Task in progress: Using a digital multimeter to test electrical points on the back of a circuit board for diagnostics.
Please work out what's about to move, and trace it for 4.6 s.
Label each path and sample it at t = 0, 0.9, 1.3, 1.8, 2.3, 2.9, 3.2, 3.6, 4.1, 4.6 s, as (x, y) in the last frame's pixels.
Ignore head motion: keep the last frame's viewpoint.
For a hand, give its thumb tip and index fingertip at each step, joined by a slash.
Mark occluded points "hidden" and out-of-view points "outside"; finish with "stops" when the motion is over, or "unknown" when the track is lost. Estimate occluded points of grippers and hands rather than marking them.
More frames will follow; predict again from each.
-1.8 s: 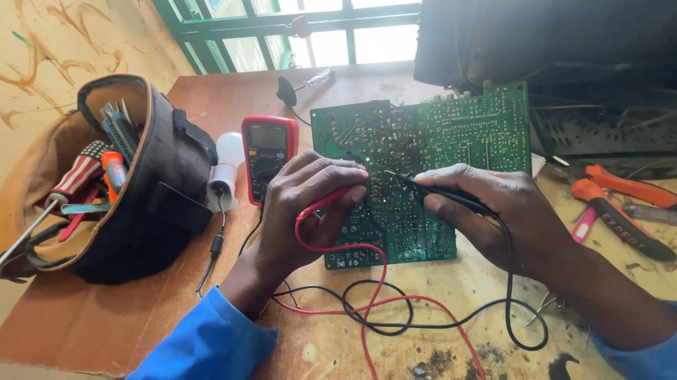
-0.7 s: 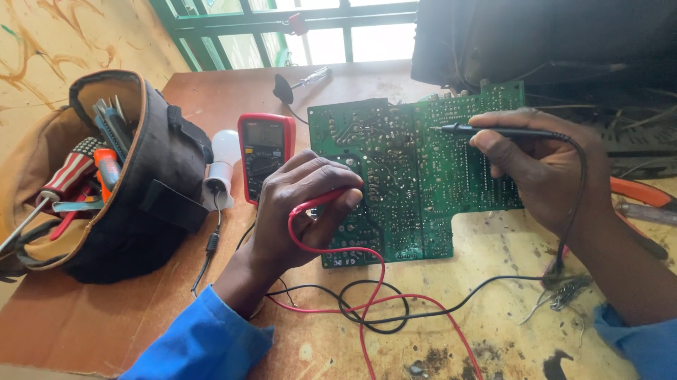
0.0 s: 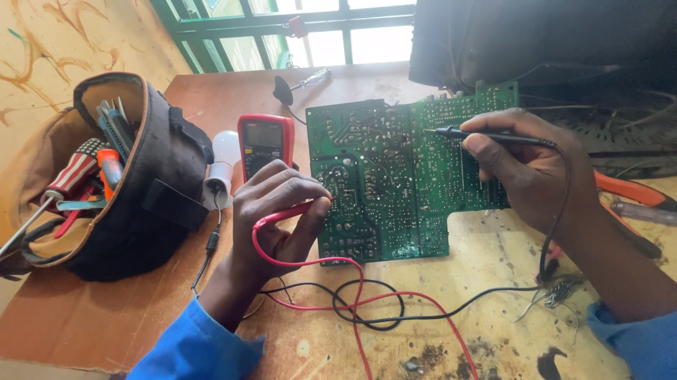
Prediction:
red test probe with lead: (296, 210) (298, 206) (309, 221) (310, 218) (311, 216) (320, 222) (392, 225) (486, 146) (433, 158) (432, 164)
black test probe with lead: (487, 136) (542, 61) (487, 43) (483, 50) (484, 76) hidden hidden hidden hidden hidden
left hand: (327, 193)/(324, 207) (322, 202)/(318, 213) (336, 216)/(332, 221) (334, 216)/(331, 224) (335, 215)/(332, 222) (352, 199)/(351, 186) (409, 201)/(411, 181) (420, 254)/(420, 250) (464, 322)/(425, 250) (246, 103)/(230, 86)
right hand: (471, 142)/(463, 133) (542, 38)/(524, 63) (473, 24)/(487, 58) (466, 29)/(492, 58) (465, 45)/(489, 68) (430, 110)/(424, 107) (392, 198)/(384, 176) (466, 134)/(433, 130) (421, 159)/(411, 146) (418, 166)/(411, 151)

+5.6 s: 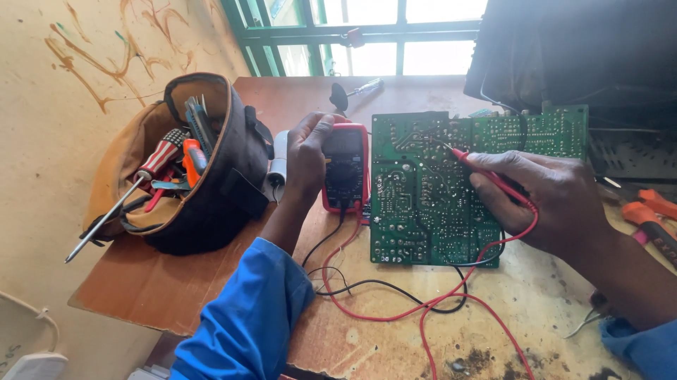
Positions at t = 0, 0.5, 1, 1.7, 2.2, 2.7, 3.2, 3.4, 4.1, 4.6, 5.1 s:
red test probe with lead: (487, 173) (485, 171) (489, 175) (473, 167) (455, 169) (455, 168) (451, 160) (450, 159) (446, 171) (442, 173) (436, 175)
left hand: (329, 118)/(346, 125) (335, 132)/(345, 120) (328, 123)/(343, 123) (322, 109)/(342, 122) (321, 105)/(341, 121) stops
right hand: (475, 180)/(473, 162) (476, 179)/(471, 160) (478, 182)/(475, 165) (467, 179)/(465, 161) (453, 182)/(441, 162) (452, 178)/(440, 159) (449, 168)/(441, 148) (448, 166)/(437, 145) (442, 178)/(430, 157) (440, 184)/(429, 162) (434, 185)/(419, 163)

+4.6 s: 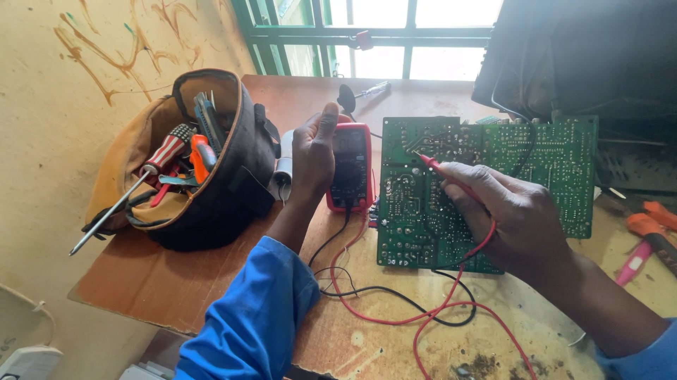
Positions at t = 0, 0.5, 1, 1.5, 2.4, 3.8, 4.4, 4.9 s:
red test probe with lead: (453, 179) (446, 181) (448, 170) (444, 172) (444, 171) (443, 165) (443, 171) (445, 174)
right hand: (451, 190)/(440, 168) (444, 191)/(430, 169) (447, 183)/(436, 157) (442, 184)/(431, 163) (440, 183)/(430, 158) (441, 174)/(429, 151) (440, 181)/(429, 157) (444, 186)/(432, 161)

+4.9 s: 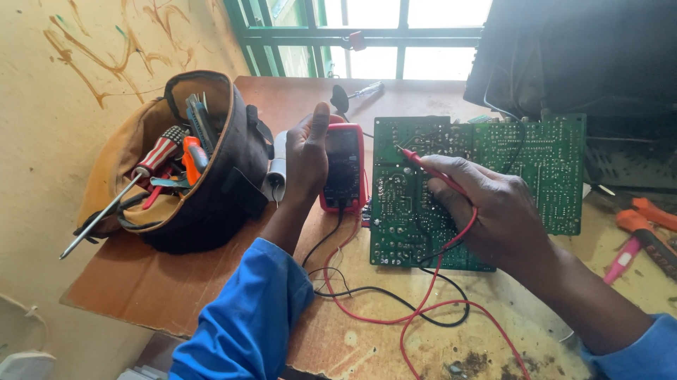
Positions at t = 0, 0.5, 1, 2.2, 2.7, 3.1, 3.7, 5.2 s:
red test probe with lead: (435, 173) (435, 173) (443, 176) (445, 176) (452, 177) (452, 178) (452, 181) (507, 182)
right hand: (434, 185)/(423, 160) (434, 185)/(423, 160) (443, 187)/(425, 165) (446, 188)/(428, 168) (452, 184)/(436, 164) (451, 187)/(436, 164) (454, 187)/(437, 168) (511, 187)/(498, 184)

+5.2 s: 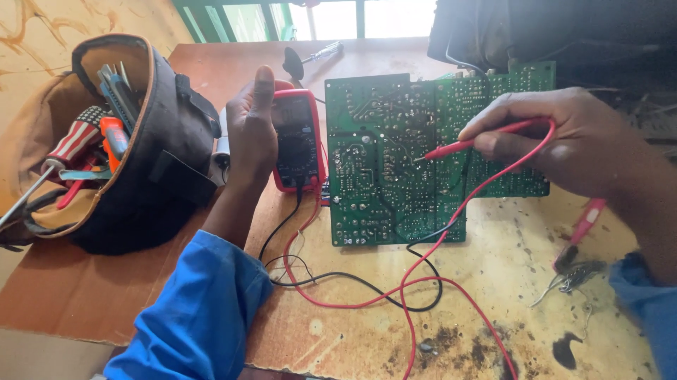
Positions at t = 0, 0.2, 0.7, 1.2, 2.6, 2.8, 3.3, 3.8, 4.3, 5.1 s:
red test probe with lead: (474, 142) (478, 137) (475, 144) (469, 154) (446, 153) (446, 156) (445, 159) (447, 162) (443, 174) (620, 96)
left hand: (261, 69)/(294, 93) (263, 69)/(294, 94) (267, 72)/(295, 94) (265, 72)/(294, 94) (272, 78)/(289, 98) stops
right hand: (479, 147)/(465, 146) (483, 141)/(471, 138) (478, 151)/(468, 148) (466, 161)/(453, 159) (442, 157)/(420, 157) (442, 161)/(418, 155) (440, 163)/(415, 160) (445, 165)/(420, 162) (439, 182)/(419, 178) (600, 93)/(588, 78)

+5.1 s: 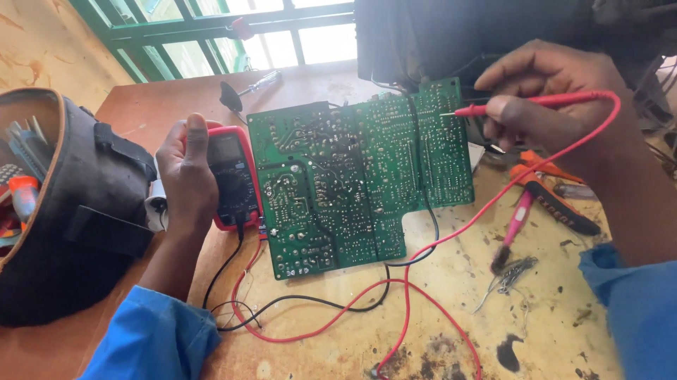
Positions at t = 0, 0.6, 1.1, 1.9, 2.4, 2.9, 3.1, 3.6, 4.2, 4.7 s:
red test probe with lead: (513, 106) (511, 116) (514, 98) (499, 98) (496, 111) (495, 127) (494, 131) (430, 183) (419, 200) (418, 202)
right hand: (497, 105)/(485, 91) (470, 128)/(475, 122) (490, 96)/(478, 95) (479, 97)/(465, 91) (475, 111)/(460, 109) (468, 129)/(457, 134) (476, 137)/(459, 140) (415, 196)/(401, 189) (409, 212)/(397, 209) (405, 212)/(394, 213)

